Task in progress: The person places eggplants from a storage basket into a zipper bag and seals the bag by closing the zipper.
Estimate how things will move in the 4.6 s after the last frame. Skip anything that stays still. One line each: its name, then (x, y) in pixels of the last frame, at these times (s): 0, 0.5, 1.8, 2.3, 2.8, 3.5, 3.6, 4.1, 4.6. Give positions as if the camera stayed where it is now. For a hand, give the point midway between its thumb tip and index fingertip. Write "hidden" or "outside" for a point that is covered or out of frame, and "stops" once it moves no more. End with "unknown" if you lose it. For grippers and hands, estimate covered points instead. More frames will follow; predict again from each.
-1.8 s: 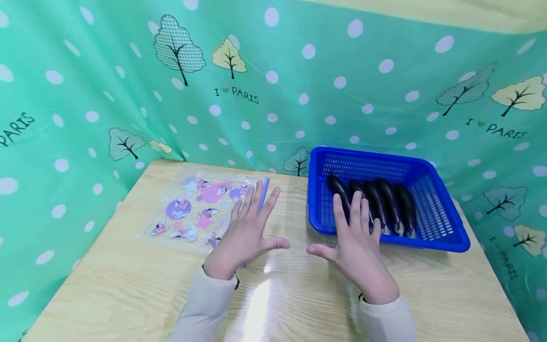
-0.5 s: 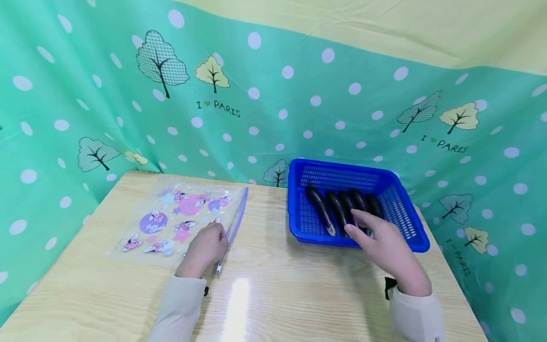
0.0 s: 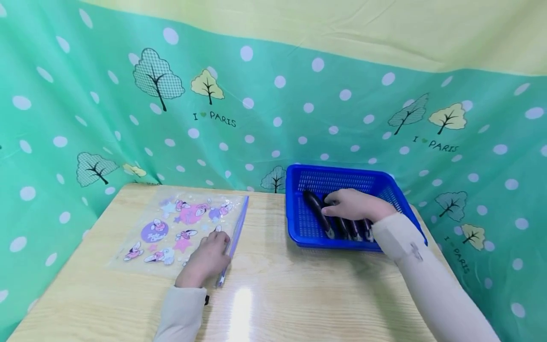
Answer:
dark purple eggplant: (319, 213) (316, 213) (313, 190) (315, 184) (315, 181) (287, 210) (282, 214) (254, 233) (239, 241)
left hand: (224, 252) (223, 255) (218, 250) (216, 251) (213, 243) (212, 238) (211, 237) (212, 236) (213, 245)
right hand: (322, 211) (321, 224) (315, 191) (320, 180) (323, 179) (296, 210) (290, 214) (262, 235) (245, 242)

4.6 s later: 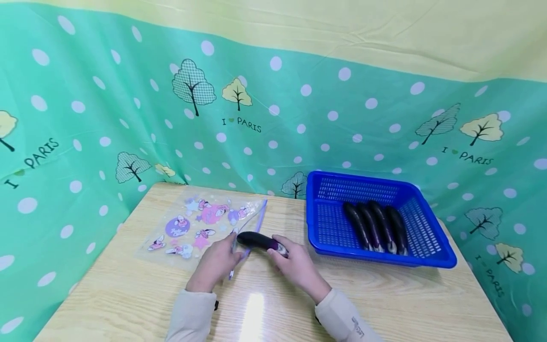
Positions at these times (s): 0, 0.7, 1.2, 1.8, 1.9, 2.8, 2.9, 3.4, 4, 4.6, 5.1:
dark purple eggplant: (262, 242) (255, 231) (248, 221) (237, 215) (237, 214) (220, 202) (220, 202) (217, 209) stops
right hand: (266, 244) (263, 235) (254, 225) (244, 221) (245, 219) (248, 218) (249, 218) (255, 219) (266, 209) (344, 205) (359, 232)

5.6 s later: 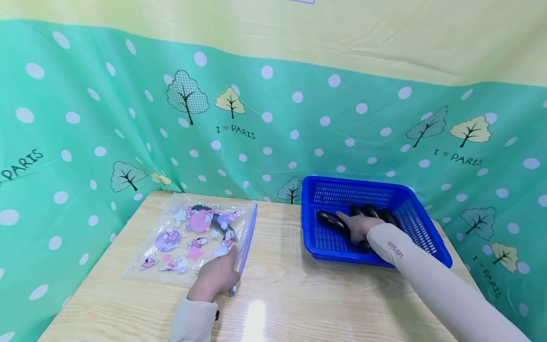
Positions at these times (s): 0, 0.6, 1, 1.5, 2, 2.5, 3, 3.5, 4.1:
dark purple eggplant: (338, 224) (336, 210) (331, 202) (330, 203) (331, 202) (334, 193) (321, 208) (291, 232) (266, 248)
left hand: (230, 261) (230, 262) (230, 262) (229, 261) (229, 261) (231, 258) (230, 254) (229, 252) (228, 246)
right hand: (345, 229) (343, 210) (334, 200) (327, 201) (331, 200) (338, 193) (329, 209) (298, 236) (270, 251)

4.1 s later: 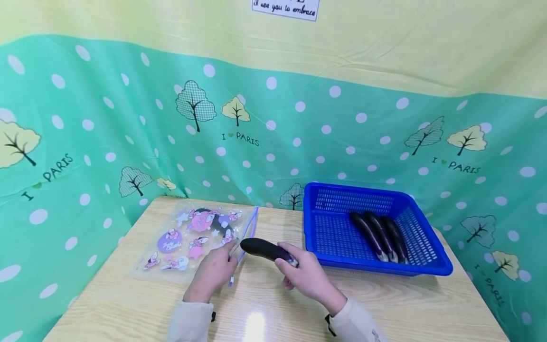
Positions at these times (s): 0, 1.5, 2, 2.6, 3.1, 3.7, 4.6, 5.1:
dark purple eggplant: (268, 251) (246, 234) (240, 229) (232, 227) (224, 223) (220, 223) (216, 228) (216, 228)
left hand: (232, 249) (231, 251) (231, 251) (231, 253) (231, 253) (232, 254) (233, 263) (233, 264)
right hand: (273, 254) (250, 238) (247, 234) (244, 243) (247, 236) (247, 234) (253, 224) (320, 213)

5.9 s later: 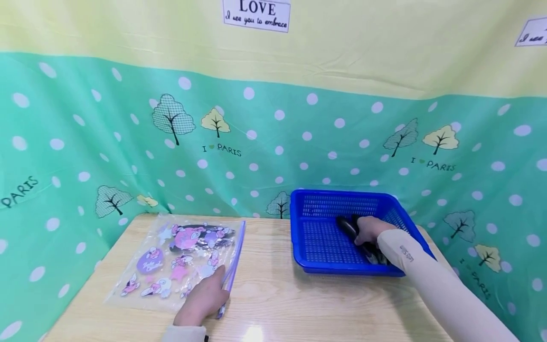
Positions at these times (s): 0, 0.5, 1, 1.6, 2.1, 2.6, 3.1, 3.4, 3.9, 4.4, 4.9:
dark purple eggplant: (355, 235) (345, 239) (338, 230) (320, 217) (316, 214) (316, 210) (317, 202) (306, 209) (277, 236) (249, 255) (239, 259)
left hand: (219, 281) (219, 281) (219, 281) (219, 281) (218, 280) (217, 274) (217, 272) (216, 269) (213, 264) (215, 261) (218, 259)
right hand: (357, 242) (355, 254) (345, 237) (325, 216) (320, 215) (324, 208) (323, 204) (313, 213) (284, 238) (257, 257) (243, 262)

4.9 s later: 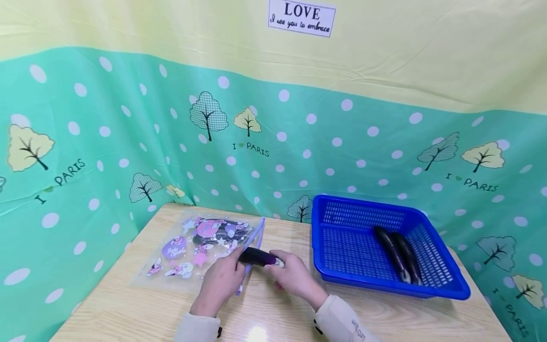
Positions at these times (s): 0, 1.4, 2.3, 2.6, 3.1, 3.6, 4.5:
dark purple eggplant: (261, 257) (235, 245) (231, 246) (230, 248) stops
right hand: (263, 261) (242, 247) (245, 254) (249, 248) (279, 212) (333, 199) (378, 236)

